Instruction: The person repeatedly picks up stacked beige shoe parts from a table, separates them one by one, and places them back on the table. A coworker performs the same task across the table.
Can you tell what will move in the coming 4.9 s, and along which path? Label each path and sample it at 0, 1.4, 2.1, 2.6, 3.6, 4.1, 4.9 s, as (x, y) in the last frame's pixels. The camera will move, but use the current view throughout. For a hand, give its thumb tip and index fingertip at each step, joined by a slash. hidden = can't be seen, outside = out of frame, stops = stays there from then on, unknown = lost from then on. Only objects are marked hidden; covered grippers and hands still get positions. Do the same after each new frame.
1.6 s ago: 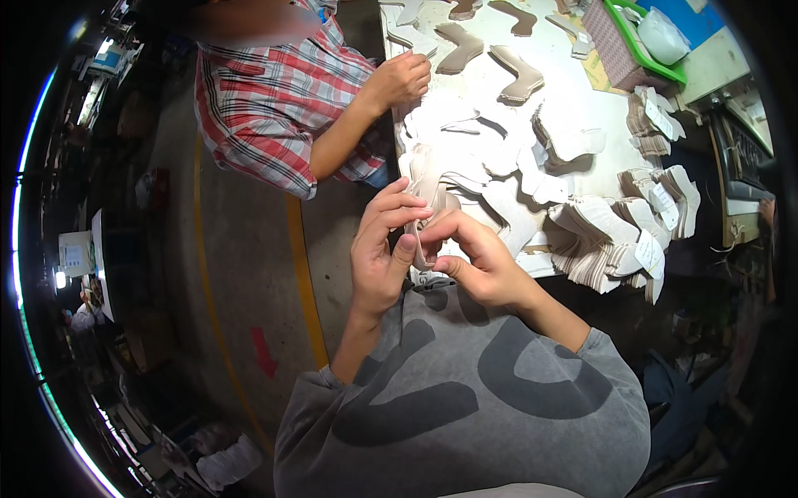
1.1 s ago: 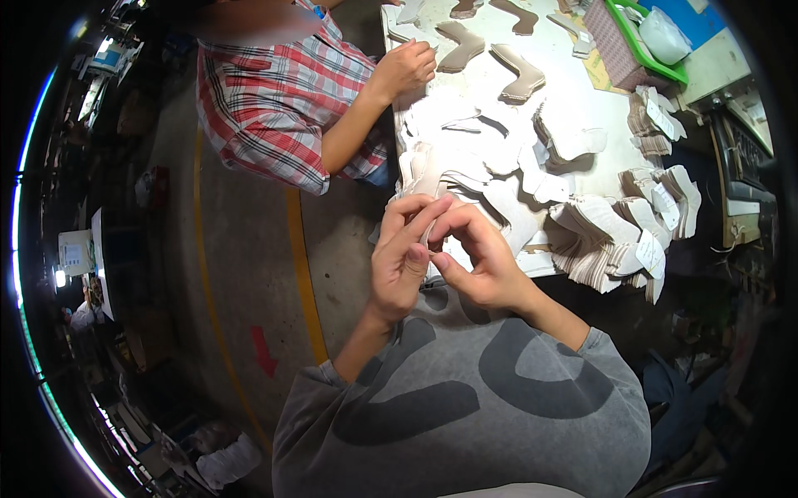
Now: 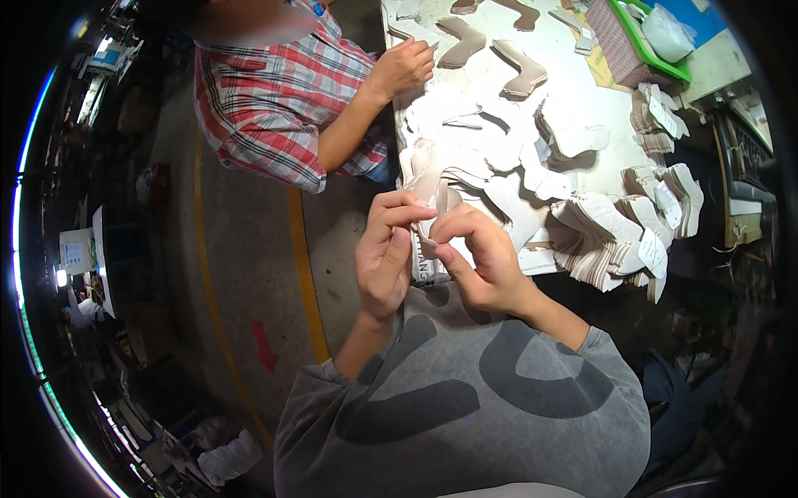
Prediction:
beige V-shaped shoe part: (425, 230) (429, 200) (432, 188) (439, 201) (446, 243) (445, 250) (447, 232)
beige V-shaped shoe part: (429, 232) (439, 206) (439, 195) (448, 206) (453, 245) (451, 252) (453, 239)
left hand: (405, 228)/(425, 211) (436, 221)/(417, 242) (445, 220)/(428, 243) (454, 222)/(439, 242) (445, 221)/(435, 229) (445, 232)/(436, 233) (445, 209)/(439, 225)
right hand: (431, 256)/(437, 241) (430, 233)/(451, 247) (441, 214)/(454, 235) (449, 223)/(459, 240) (452, 225)/(434, 245) (451, 232)/(436, 253) (450, 212)/(454, 227)

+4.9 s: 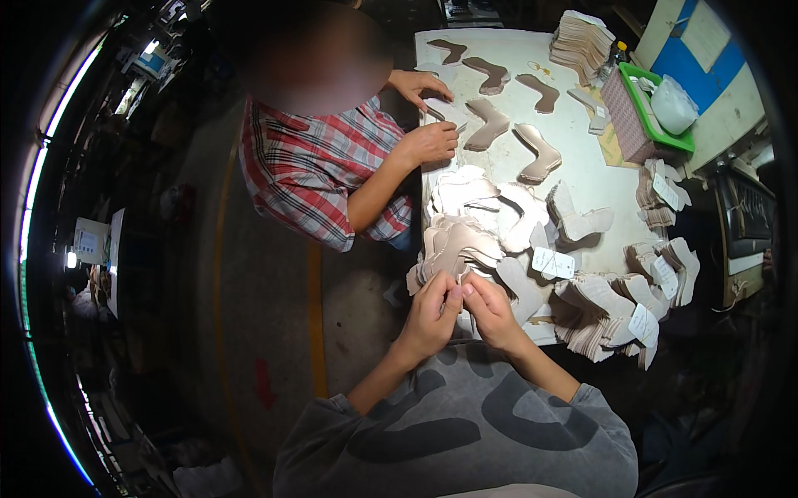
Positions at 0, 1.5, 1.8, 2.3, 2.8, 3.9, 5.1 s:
beige V-shaped shoe part: (459, 305) (457, 292) (457, 295) (459, 297) (448, 281) (271, 284) (451, 249)
beige V-shaped shoe part: (464, 311) (460, 292) (461, 295) (463, 298) (453, 282) (535, 275) (447, 226)
left hand: (459, 286)/(453, 298) (458, 314)/(446, 311) (459, 318)/(448, 314) (453, 314)/(451, 314) (445, 309)/(441, 307) (223, 309)/(229, 302) (397, 264)/(398, 274)
right hand: (464, 288)/(466, 301) (464, 305)/(466, 314) (457, 319)/(464, 318) (457, 317)/(469, 321) (448, 313)/(460, 308) (610, 274)/(595, 275) (469, 270)/(463, 267)

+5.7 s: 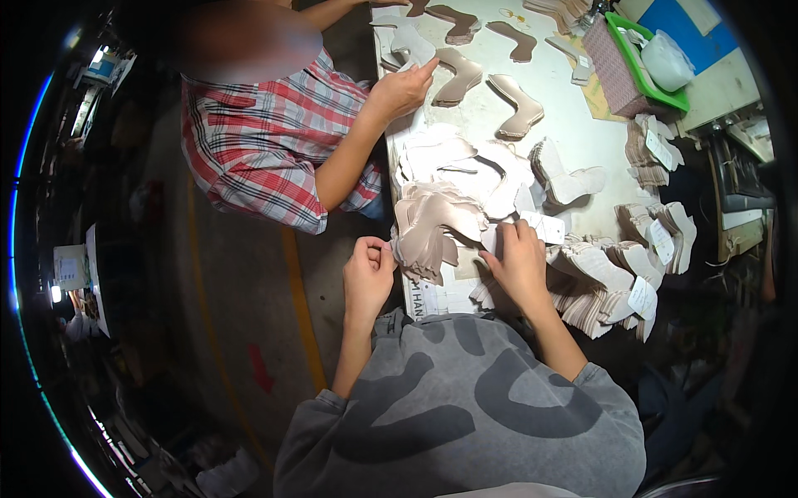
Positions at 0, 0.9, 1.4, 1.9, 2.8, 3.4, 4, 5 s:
beige V-shaped shoe part: (434, 217) (447, 229) (439, 210) stops
beige shoe part with pale backing: (493, 239) (494, 238) (502, 244) (439, 256) (410, 269) (429, 294) (439, 317) (434, 314)
beige shoe part with pale backing: hidden (494, 241) (502, 248) (448, 260) (416, 270) (434, 294) (443, 318) (438, 316)
left hand: (388, 246)/(384, 246) (437, 234)/(436, 225) (452, 219)/(455, 209) (399, 242)/(399, 236) (410, 284)/(394, 274) (444, 322)/(427, 275) (452, 338)/(440, 306) (441, 323)/(439, 303)
right hand: (487, 253)/(502, 230) (486, 251)/(492, 221) (505, 262)/(514, 232) (481, 252)/(478, 249) (422, 293)/(424, 256) (446, 326)/(437, 278) (453, 337)/(451, 338) (449, 331)/(446, 332)

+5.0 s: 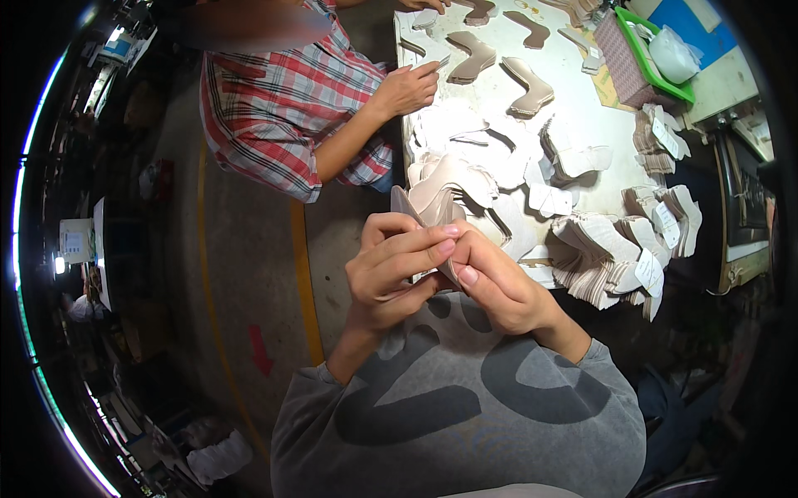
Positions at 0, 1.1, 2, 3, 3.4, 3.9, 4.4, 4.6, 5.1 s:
beige shoe part with pale backing: (443, 259) (433, 271) (446, 264) (449, 285) (443, 298) (443, 299) (444, 264) (442, 276) (445, 290)
beige shoe part with pale backing: (446, 261) (436, 273) (450, 266) (452, 287) (447, 299) (446, 300) (449, 266) (446, 279) (447, 291)
left hand: (449, 275)/(448, 246) (430, 233)/(422, 252) (449, 236)/(441, 246) (453, 273)/(443, 255) (451, 292)/(444, 264) (449, 285)/(437, 260) (443, 242)/(424, 259) (449, 252)/(427, 270) (441, 243)/(426, 268)
right hand: (458, 274)/(454, 278) (433, 245)/(451, 259) (439, 238)/(452, 248) (451, 274)/(458, 293) (449, 290)/(455, 304) (448, 289)/(454, 298) (448, 241)/(467, 257) (440, 253)/(460, 266) (436, 247)/(451, 258)

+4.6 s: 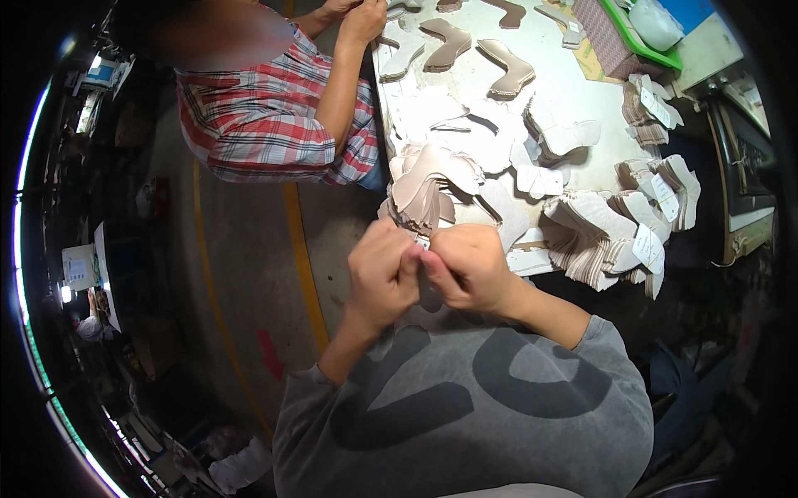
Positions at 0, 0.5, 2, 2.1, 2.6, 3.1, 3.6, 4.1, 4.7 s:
beige shoe part with pale backing: (424, 268) (429, 282) (431, 264) (427, 267) (420, 286) (418, 292) (416, 217) (425, 221) (422, 219)
beige shoe part with pale backing: (428, 270) (431, 283) (435, 265) (431, 266) (424, 286) (422, 293) (421, 218) stops
left hand: (428, 243)/(409, 263) (420, 234)/(409, 260) (428, 255)/(427, 248) (428, 263)/(428, 257) (419, 281)/(418, 274) (412, 278)/(408, 273) (417, 236)/(396, 212) (419, 244)/(415, 194) (419, 251)/(413, 200)
right hand: (419, 244)/(441, 256) (416, 238)/(434, 249) (440, 262)/(453, 272) (436, 275)/(453, 282) (427, 286)/(440, 300) (417, 282)/(430, 295) (423, 273)/(431, 256) (428, 259)/(433, 251) (428, 250)/(425, 251)

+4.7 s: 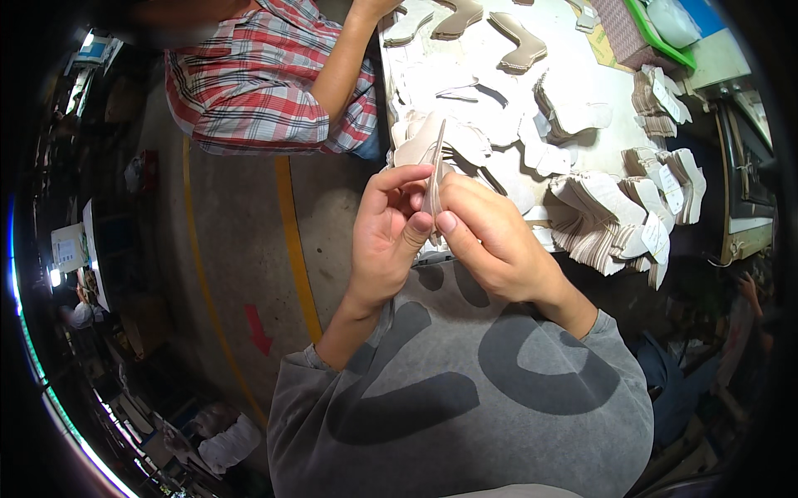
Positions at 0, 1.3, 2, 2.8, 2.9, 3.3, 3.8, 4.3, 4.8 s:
beige shoe part with pale backing: (434, 184) (445, 192) (442, 198) (452, 214) (451, 213) (418, 200) (325, 181) (264, 193) (297, 187)
beige shoe part with pale backing: (438, 186) (452, 184) (445, 199) (455, 215) (455, 213) (453, 203) (504, 146) (485, 157) (440, 134)
left hand: (430, 219)/(422, 164) (436, 241)/(432, 225) (433, 243)/(428, 230) (459, 237)/(437, 238) (454, 233)/(438, 239) (402, 206)/(395, 217) (260, 210)/(273, 221) (211, 238)/(227, 245) (242, 235)/(258, 241)
right hand: (440, 218)/(435, 219) (444, 245)/(438, 238) (434, 251)/(466, 242) (456, 237)/(471, 243) (457, 235)/(470, 241) (476, 200)/(488, 212) (570, 144)/(561, 157) (500, 144)/(498, 165) (483, 143)/(497, 150)

